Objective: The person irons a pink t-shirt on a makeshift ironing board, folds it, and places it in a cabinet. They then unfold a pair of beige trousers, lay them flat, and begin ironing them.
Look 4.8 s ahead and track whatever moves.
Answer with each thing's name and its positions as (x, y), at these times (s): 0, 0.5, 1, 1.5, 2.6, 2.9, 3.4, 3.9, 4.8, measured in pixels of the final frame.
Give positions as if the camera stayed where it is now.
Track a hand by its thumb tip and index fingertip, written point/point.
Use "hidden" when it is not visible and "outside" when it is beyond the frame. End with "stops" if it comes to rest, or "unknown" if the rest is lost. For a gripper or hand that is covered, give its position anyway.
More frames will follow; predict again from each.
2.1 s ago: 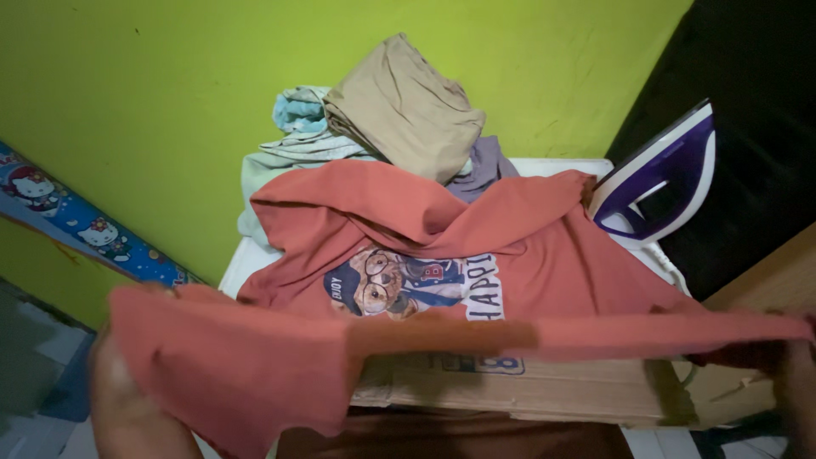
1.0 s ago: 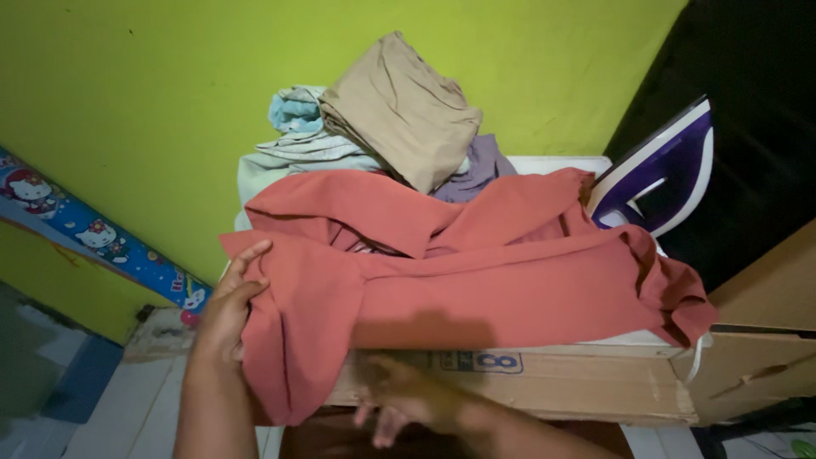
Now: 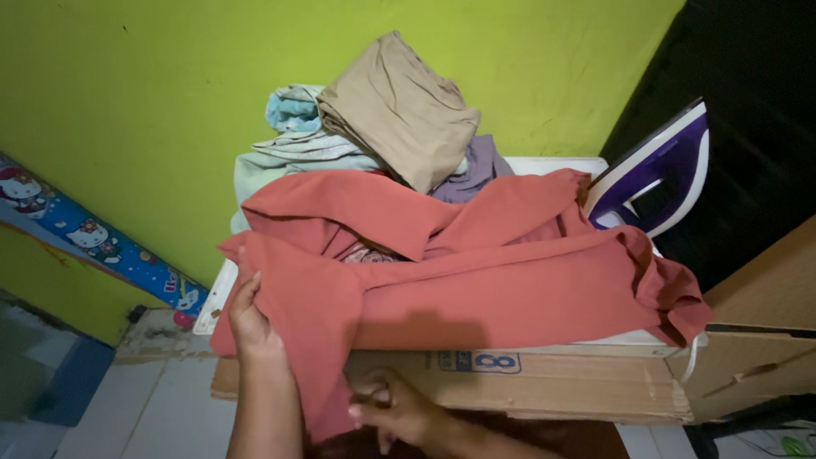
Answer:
left hand: (259, 280)/(249, 242) (260, 274)/(261, 249) (271, 281)/(236, 253) (287, 296)/(265, 278) (325, 327)/(328, 302) (290, 327)/(292, 296) (327, 306)/(298, 259) (269, 296)/(265, 287) (379, 343)/(391, 324)
right hand: (350, 411)/(362, 377) (325, 396)/(324, 373) (429, 263)/(424, 254) (551, 183)/(539, 186) (572, 244)/(581, 246) (559, 252)/(565, 245) (569, 236)/(581, 215) (576, 263)/(579, 261) (447, 159)/(454, 147)

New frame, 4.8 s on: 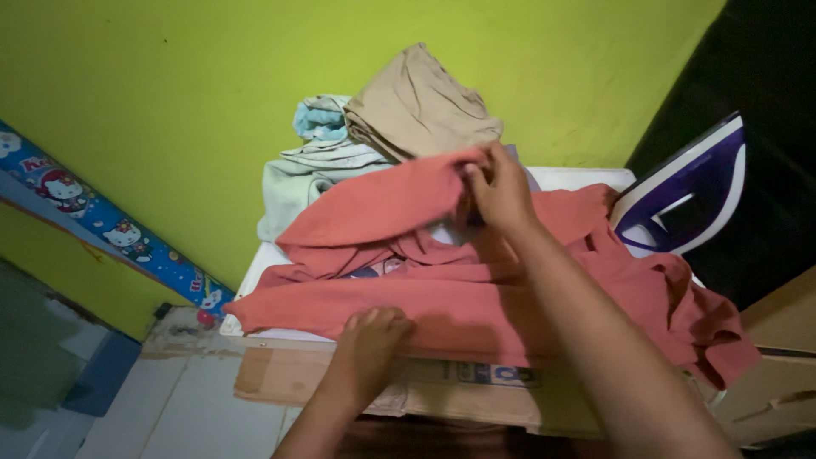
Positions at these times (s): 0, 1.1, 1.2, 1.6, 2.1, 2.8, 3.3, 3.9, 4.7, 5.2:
pink long-sleeved t-shirt: (465, 280) (468, 286) (467, 286) (466, 286) (456, 274) (441, 293) (449, 319) (463, 317) (468, 318) (473, 315)
left hand: (397, 348)/(409, 329) (391, 325)/(380, 286) (362, 288)/(336, 250) (319, 237)/(320, 199) (245, 172)/(255, 162) (188, 202)/(202, 191) (189, 264)/(205, 274) (463, 335)/(467, 294) (465, 303)/(470, 282) (467, 326)/(472, 304)
right hand: (467, 167)/(473, 156) (488, 207)/(491, 206) (509, 218)/(511, 202) (519, 234)/(521, 228) (564, 221)/(568, 205) (656, 264)/(657, 250) (614, 357)/(619, 343) (655, 259)/(658, 257) (498, 370)/(496, 313) (662, 278)/(674, 268)

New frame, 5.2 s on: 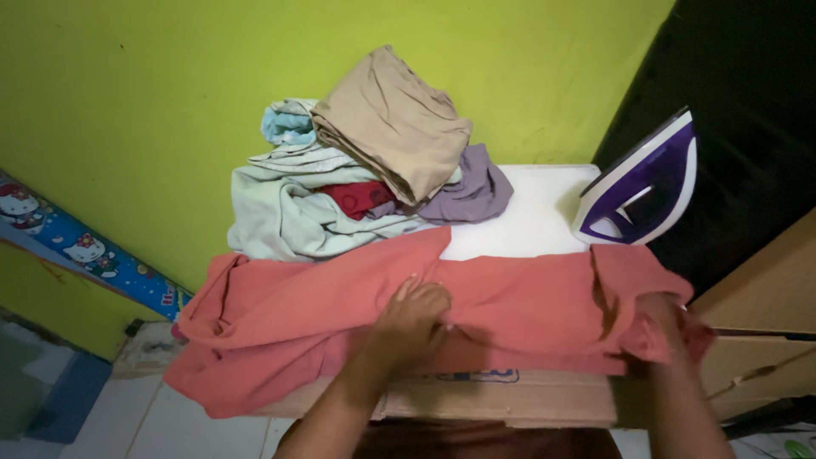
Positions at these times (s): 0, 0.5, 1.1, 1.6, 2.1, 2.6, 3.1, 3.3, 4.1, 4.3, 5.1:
pink long-sleeved t-shirt: (453, 314) (453, 314) (455, 316) (465, 311) (481, 303) (476, 308) (484, 306) (488, 299) (469, 322) stops
left hand: (445, 325)/(448, 304) (449, 335)/(448, 309) (458, 329)/(464, 306) (288, 241)/(256, 224) (280, 230)/(277, 225) (294, 290)/(281, 263) (333, 356)/(327, 286) (326, 337)/(311, 280) (244, 293)/(261, 290) (255, 292)/(257, 285) (260, 295)/(237, 280)
right hand: (629, 269)/(640, 259) (640, 258)/(666, 257) (514, 294)/(517, 273) (528, 270)/(528, 254) (561, 250)/(574, 252) (468, 262)/(458, 244) (494, 243)/(480, 233) (540, 203)/(524, 193) (556, 291)/(549, 261) (635, 306)/(626, 288) (622, 254)/(646, 222)

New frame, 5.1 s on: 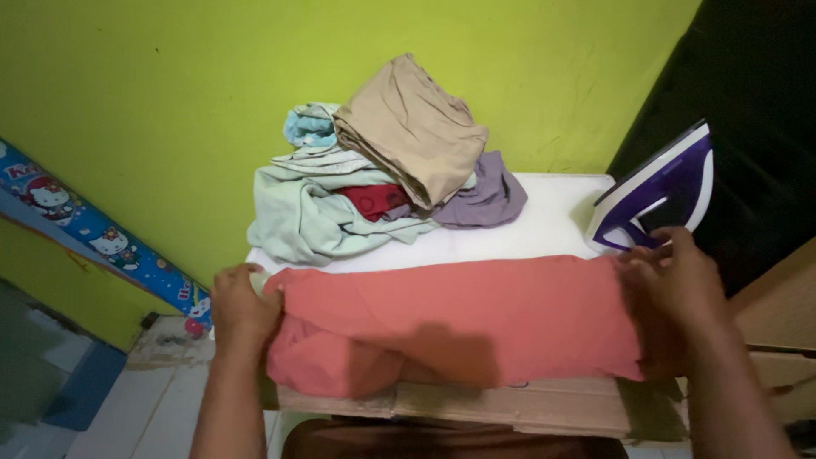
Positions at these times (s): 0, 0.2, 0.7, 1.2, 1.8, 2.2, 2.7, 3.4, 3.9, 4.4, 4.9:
pink long-sleeved t-shirt: (478, 321) (476, 316) (474, 313) (469, 316) (473, 319) (471, 317) (462, 313) (480, 309) (529, 314) (542, 317) (543, 319)
left hand: (277, 289)/(256, 274) (352, 317)/(337, 279) (348, 321)/(344, 280) (318, 300)/(318, 271) (278, 316)/(250, 303) (209, 327)/(214, 322) (247, 289)/(230, 307) (316, 235)/(313, 221) (480, 303)/(467, 290) (403, 290)/(399, 267) (444, 318)/(428, 265)
right hand: (632, 261)/(658, 230) (619, 274)/(625, 258) (586, 359)/(592, 310) (639, 367)/(630, 353) (602, 318)/(594, 308) (396, 348)/(387, 320) (348, 367)/(346, 282) (351, 350)/(360, 291) (364, 380)/(369, 332) (378, 373)/(376, 344) (355, 375)/(365, 335)

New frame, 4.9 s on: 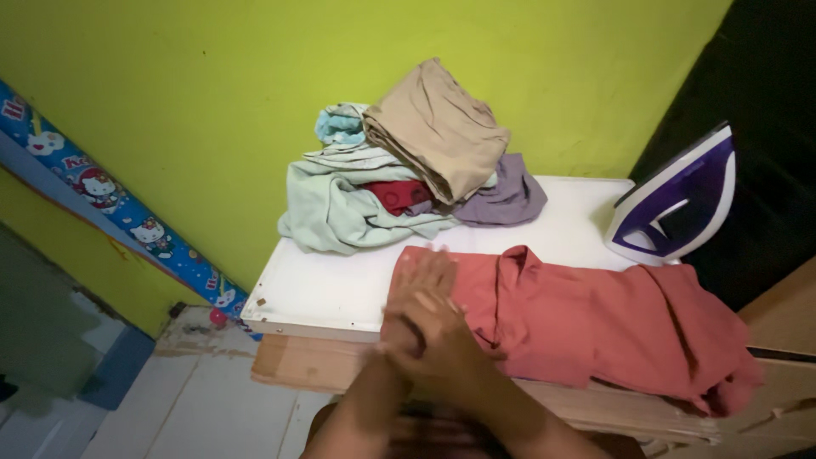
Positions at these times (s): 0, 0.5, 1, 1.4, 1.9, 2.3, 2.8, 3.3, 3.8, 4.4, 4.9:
pink long-sleeved t-shirt: (561, 319) (557, 326) (556, 324) (554, 319) (526, 310) (519, 313) (512, 313) (512, 314) (521, 309) (530, 310) (498, 311)
left hand: (463, 310)/(449, 258) (473, 325)/(459, 268) (487, 321)/(455, 266) (401, 268)/(386, 275) (382, 234)/(366, 240) (450, 265)/(442, 237) (468, 287)/(453, 251) (468, 287)/(452, 251) (469, 288)/(454, 250) (367, 264)/(340, 257) (337, 240)/(347, 237)
right hand: (380, 351)/(391, 315) (431, 291)/(447, 260) (528, 285)/(558, 270) (526, 286)/(533, 289) (519, 255)/(527, 255) (583, 258)/(581, 260) (648, 277)/(651, 274) (658, 293)/(678, 271) (595, 380)/(607, 359) (450, 363)/(473, 271) (443, 361)/(451, 293)

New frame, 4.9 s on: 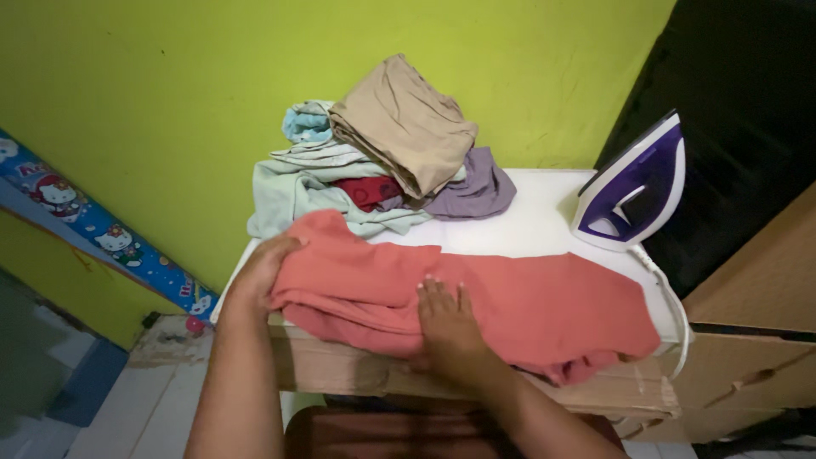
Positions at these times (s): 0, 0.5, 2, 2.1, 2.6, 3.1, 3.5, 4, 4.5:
pink long-sleeved t-shirt: (469, 303) (502, 295) (500, 302) (500, 301) (499, 300) (512, 312) (478, 303) (474, 305) (468, 306)
left hand: (303, 239)/(315, 237) (486, 239)/(465, 200) (470, 343)/(476, 302) (461, 328)/(472, 304) (444, 327)/(464, 310) (462, 267)/(471, 260) (409, 279)/(430, 257) (439, 372)/(442, 339) (445, 372)/(453, 357)
right hand: (416, 355)/(422, 288) (396, 336)/(397, 302) (532, 273)/(522, 276) (533, 277)/(521, 278) (536, 283)/(545, 257) (570, 335)/(576, 335) (557, 330)/(563, 317) (528, 360)/(519, 327) (449, 329)/(436, 276)

